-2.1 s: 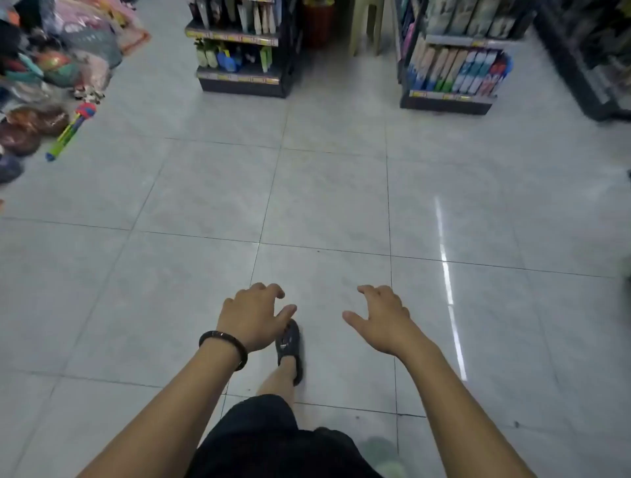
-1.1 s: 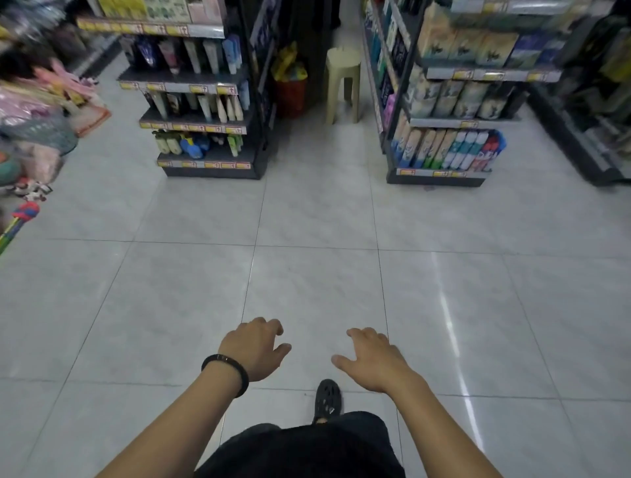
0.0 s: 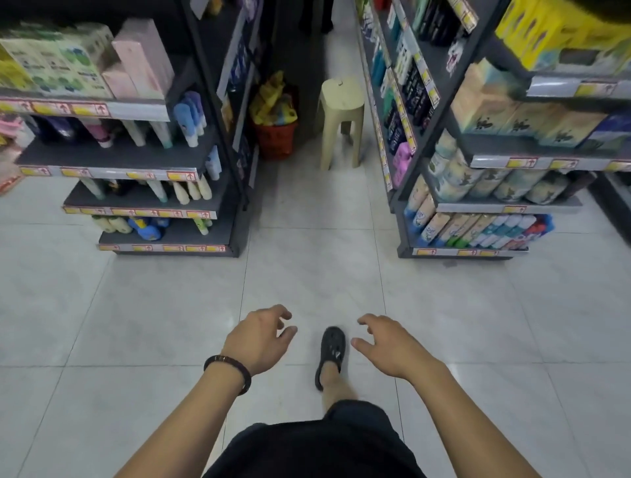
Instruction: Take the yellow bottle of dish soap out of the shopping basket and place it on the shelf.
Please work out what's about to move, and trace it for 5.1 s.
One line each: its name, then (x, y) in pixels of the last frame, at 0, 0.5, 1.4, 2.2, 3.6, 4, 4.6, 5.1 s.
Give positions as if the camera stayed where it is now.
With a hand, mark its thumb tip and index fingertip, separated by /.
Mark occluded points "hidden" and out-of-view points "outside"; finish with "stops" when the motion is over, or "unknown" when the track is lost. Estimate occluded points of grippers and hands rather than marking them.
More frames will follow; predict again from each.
left hand: (295, 324)/(290, 317) (310, 176)/(304, 178) (308, 60)/(304, 66) (290, 10)/(286, 19) (280, 52)/(279, 60) (290, 75)/(288, 83) (296, 76)/(293, 80) (291, 72)/(282, 74)
right hand: (353, 338)/(360, 320) (354, 193)/(359, 190) (337, 67)/(340, 70) (313, 23)/(313, 25) (281, 55)/(275, 60) (288, 73)/(280, 70) (287, 77)/(276, 74) (276, 62)/(271, 64)

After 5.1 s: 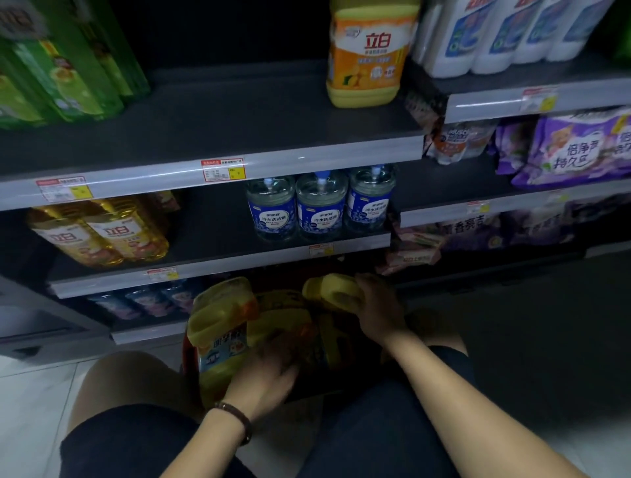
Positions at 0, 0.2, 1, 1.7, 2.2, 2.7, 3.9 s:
yellow dish soap jug with yellow and red label: (337, 299) (340, 283) (150, 89) outside outside outside hidden
yellow dish soap jug with yellow and red label: (281, 320) hidden hidden hidden hidden hidden (280, 336)
left hand: (302, 356)/(301, 326) (317, 320)/(296, 273) outside/(17, 3) outside outside outside (279, 356)/(263, 324)
right hand: (339, 294)/(350, 281) (340, 257)/(352, 249) (83, 44)/outside unknown

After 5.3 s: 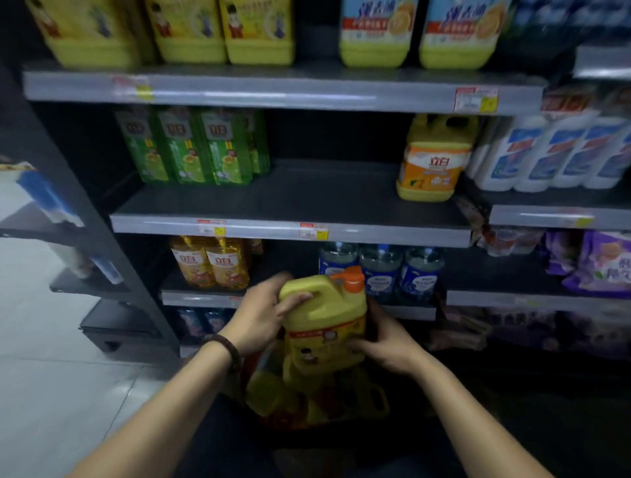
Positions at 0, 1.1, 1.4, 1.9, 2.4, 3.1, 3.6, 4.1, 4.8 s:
yellow dish soap jug with yellow and red label: (324, 323) (220, 33) (200, 24) (198, 28) (182, 29) stops
yellow dish soap jug with yellow and red label: (306, 377) (306, 377) (306, 377) (306, 377) (306, 377) (306, 377) (307, 366) (306, 368) (323, 331)
left hand: (310, 291)/(300, 296) (155, 3)/outside (143, 5)/outside (161, 45)/(140, 8) (164, 53)/(160, 36) (286, 369)/(290, 356) (312, 395)/(297, 361) (300, 385)/(295, 366) (310, 310)/(302, 312)
right hand: (343, 342)/(350, 294) outside outside (180, 13)/(203, 1) (200, 31)/(209, 22) (330, 351)/(333, 346) (332, 412)/(342, 394) (328, 410)/(338, 387) (335, 361)/(349, 319)

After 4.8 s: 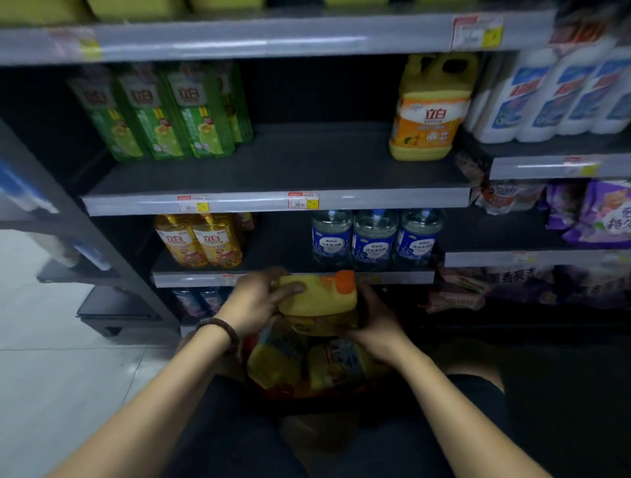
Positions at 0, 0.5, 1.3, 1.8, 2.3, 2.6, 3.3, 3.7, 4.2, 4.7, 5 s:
yellow dish soap jug with yellow and red label: (317, 304) (309, 177) outside outside stops
yellow dish soap jug with blue label: (276, 355) (276, 355) (276, 355) (276, 355) (276, 355) (276, 355) (276, 355) (279, 344) (285, 351) (298, 340) (311, 274)
left hand: (303, 283)/(294, 285) (267, 161)/(251, 111) outside outside outside (224, 106)/(225, 87) (290, 366)/(287, 338) (282, 384)/(273, 366) (288, 356)/(283, 346) (298, 314)/(282, 310) (310, 238)/(295, 240)
right hand: (332, 332)/(345, 288) (323, 185)/(338, 152) outside outside outside (282, 60)/(284, 30) (348, 375)/(344, 362) (351, 388)/(346, 384) (338, 381)/(336, 364) (322, 346)/(327, 309) (329, 292)/(339, 249)

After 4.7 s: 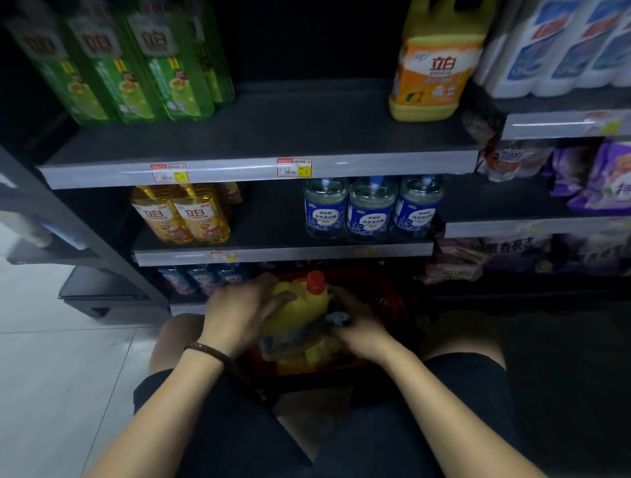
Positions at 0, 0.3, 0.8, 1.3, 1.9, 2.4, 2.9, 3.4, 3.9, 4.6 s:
yellow dish soap jug with blue label: (293, 319) (305, 250) (372, 49) outside outside outside stops
yellow dish soap jug with blue label: (329, 340) (329, 340) (329, 340) (329, 340) (329, 340) (329, 340) (329, 340) (346, 327) (339, 333) (307, 346)
left hand: (292, 293)/(273, 288) (302, 207)/(285, 210) outside outside outside outside (336, 256)/(345, 261) (391, 346)/(382, 341) (377, 343)/(373, 335) (343, 357)/(330, 343)
right hand: (318, 324)/(323, 286) (325, 269)/(335, 220) (439, 7)/outside outside outside outside (388, 274)/(384, 274) (392, 354)/(389, 341) (389, 341)/(386, 336) (382, 338)/(383, 330)

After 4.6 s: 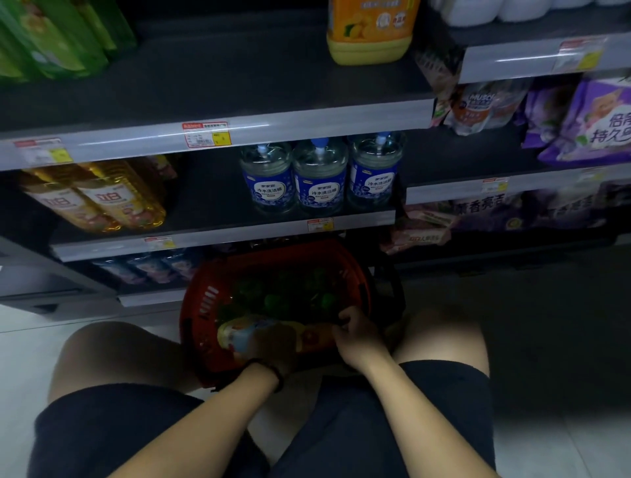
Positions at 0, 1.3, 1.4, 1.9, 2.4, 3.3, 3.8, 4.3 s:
yellow dish soap jug with blue label: (258, 336) hidden hidden hidden outside hidden hidden hidden
right hand: (336, 323)/(339, 312) outside outside unknown

